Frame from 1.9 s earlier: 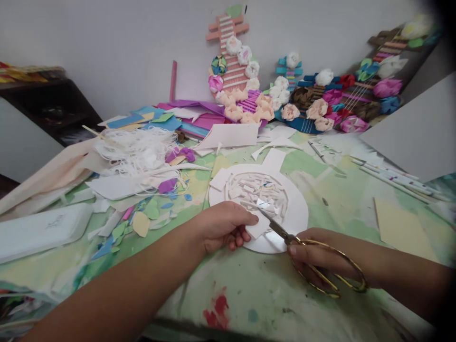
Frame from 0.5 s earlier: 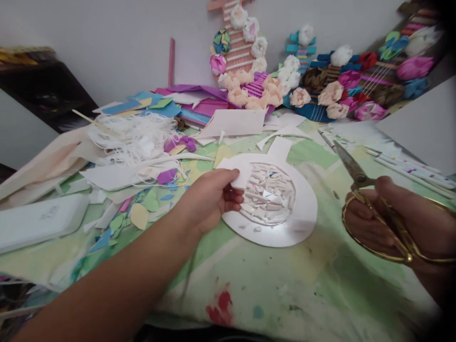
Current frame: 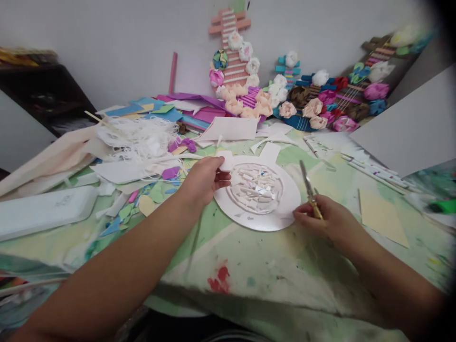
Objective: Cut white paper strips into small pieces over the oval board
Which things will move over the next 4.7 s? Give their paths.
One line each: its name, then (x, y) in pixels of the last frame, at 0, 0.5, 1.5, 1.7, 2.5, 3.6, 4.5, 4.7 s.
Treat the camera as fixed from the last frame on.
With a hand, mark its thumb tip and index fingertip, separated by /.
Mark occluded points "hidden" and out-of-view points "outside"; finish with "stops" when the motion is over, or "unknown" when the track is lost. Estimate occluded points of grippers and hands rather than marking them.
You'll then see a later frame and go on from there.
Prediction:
gold-handled scissors: (313, 199) (297, 192) (273, 188) (242, 202) (274, 189) (270, 210) (292, 195) (288, 198)
small white paper piece: (226, 163) (227, 165) (220, 160) (217, 159) (237, 175) (249, 190) (243, 178) (247, 179)
left hand: (225, 160)/(222, 162) (228, 162)/(226, 164) (220, 158)/(219, 159) (217, 157)/(216, 159) (242, 171)/(240, 173) (251, 184)/(246, 201) (246, 177)/(239, 186) (248, 178)/(242, 185)
right hand: (296, 213)/(307, 215) (280, 199)/(291, 200) (257, 199)/(269, 197) (244, 214)/(246, 211) (261, 192)/(275, 199) (267, 198)/(275, 231) (292, 184)/(293, 216) (285, 197)/(293, 218)

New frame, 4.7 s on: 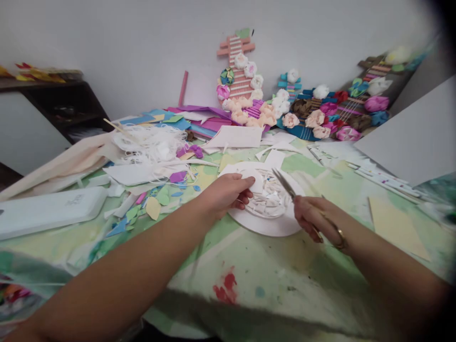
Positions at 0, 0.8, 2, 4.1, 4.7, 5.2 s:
gold-handled scissors: (298, 201) (291, 210) (293, 214) (279, 222) (277, 224) (293, 222)
small white paper piece: (255, 182) (258, 179) (263, 188) (257, 198) (256, 199) (259, 197)
left hand: (256, 181)/(250, 188) (255, 176)/(253, 176) (262, 183)/(255, 186) (253, 193)/(253, 192) stops
right hand: (295, 200)/(304, 224) (280, 217)/(295, 230) (283, 223)/(299, 234) (277, 212)/(287, 249) (277, 221)/(292, 260) (293, 214)/(302, 253)

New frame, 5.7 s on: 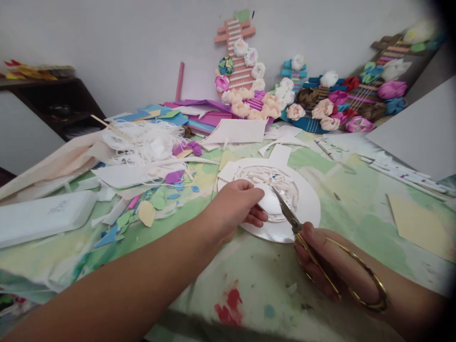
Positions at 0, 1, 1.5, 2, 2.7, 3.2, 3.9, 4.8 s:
gold-handled scissors: (301, 234) (299, 232) (299, 227) (305, 204) (314, 174) (309, 194) (300, 207) (301, 224)
small white paper piece: (269, 200) (271, 202) (267, 199) (264, 201) (270, 206) (265, 177) (262, 180) (268, 202)
left hand: (267, 196)/(262, 199) (267, 195)/(263, 199) (262, 194)/(260, 197) (261, 195)/(261, 201) (271, 198)/(274, 201) (264, 178)/(262, 175) (267, 185)/(259, 183) (268, 201)/(263, 211)
right hand: (302, 229)/(309, 269) (292, 235)/(308, 271) (299, 218)/(313, 260) unknown

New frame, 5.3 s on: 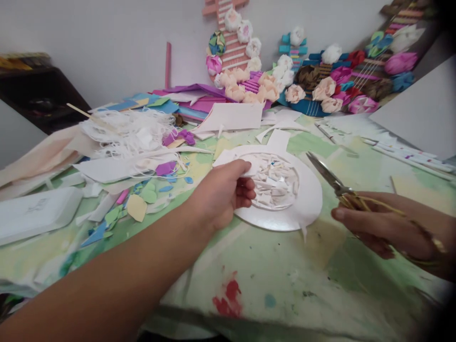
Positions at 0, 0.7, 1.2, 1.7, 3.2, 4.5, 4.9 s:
gold-handled scissors: (345, 196) (310, 175) (307, 187) (304, 194) (314, 224) (300, 213) (317, 215)
small white paper piece: (251, 169) (242, 168) (257, 165) (249, 176) (275, 189) (260, 191) (264, 189)
left hand: (251, 168)/(247, 175) (249, 164)/(245, 168) (255, 171)/(255, 171) (260, 172)/(252, 168) (284, 195)/(272, 191) (266, 196)/(264, 194) (268, 196)/(264, 193)
right hand: (325, 209)/(360, 238) (291, 192)/(309, 193) (291, 198)/(313, 207) (286, 201)/(306, 212) (312, 214)/(343, 268) (291, 216)/(333, 254) (319, 209)/(340, 251)

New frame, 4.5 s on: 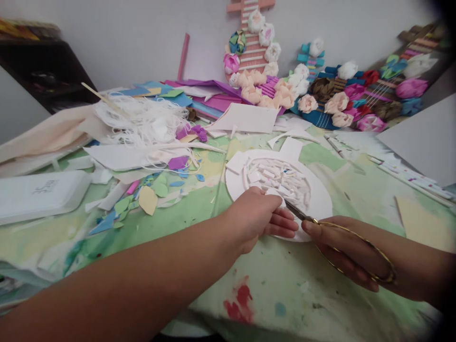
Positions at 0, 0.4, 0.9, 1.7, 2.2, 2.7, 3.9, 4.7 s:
gold-handled scissors: (316, 224) (334, 229) (345, 231) (344, 186) (361, 179) (340, 179) (329, 223) (336, 240)
small white paper piece: (276, 198) (283, 197) (288, 195) (299, 207) (287, 184) (295, 199) (293, 189) (303, 203)
left hand: (283, 203)/(280, 202) (286, 205)/(282, 200) (289, 205)/(287, 197) (295, 217)/(296, 210) (284, 190)/(277, 192) (289, 202)/(291, 200) (298, 191)/(293, 196) (306, 206)/(297, 210)
right hand: (307, 226)/(348, 269) (338, 224)/(356, 267) (344, 239)/(363, 272) (310, 206)/(318, 205) (321, 194)/(321, 195) (308, 196)/(307, 198) (319, 235)/(329, 253) (327, 248)/(342, 286)

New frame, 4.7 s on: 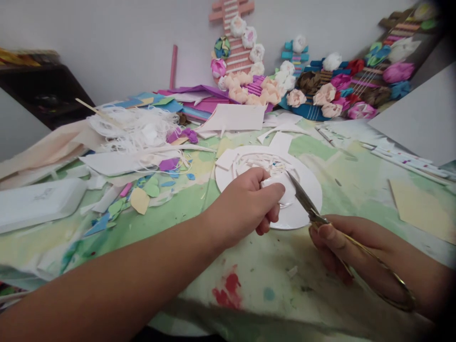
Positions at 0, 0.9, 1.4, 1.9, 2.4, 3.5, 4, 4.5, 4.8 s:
gold-handled scissors: (318, 222) (303, 212) (323, 187) (316, 213) (316, 215) (321, 223) (315, 218) (319, 197) (321, 184)
small white paper piece: (280, 188) (269, 184) (274, 177) (278, 174) (281, 179) (280, 191) (275, 191) (272, 190) (272, 181)
left hand: (283, 191)/(275, 195) (268, 184)/(263, 188) (274, 178)/(273, 180) (280, 176)/(281, 173) (285, 182)/(280, 183) (285, 194)/(281, 202) (279, 194)/(276, 197) (274, 191)/(271, 178) (276, 179)/(270, 169)
right hand: (309, 230)/(328, 267) (300, 210)/(335, 254) (327, 185)/(342, 231) (304, 225)/(317, 232) (300, 224)/(311, 236) (299, 226)/(323, 261) (298, 219)/(314, 252) unknown

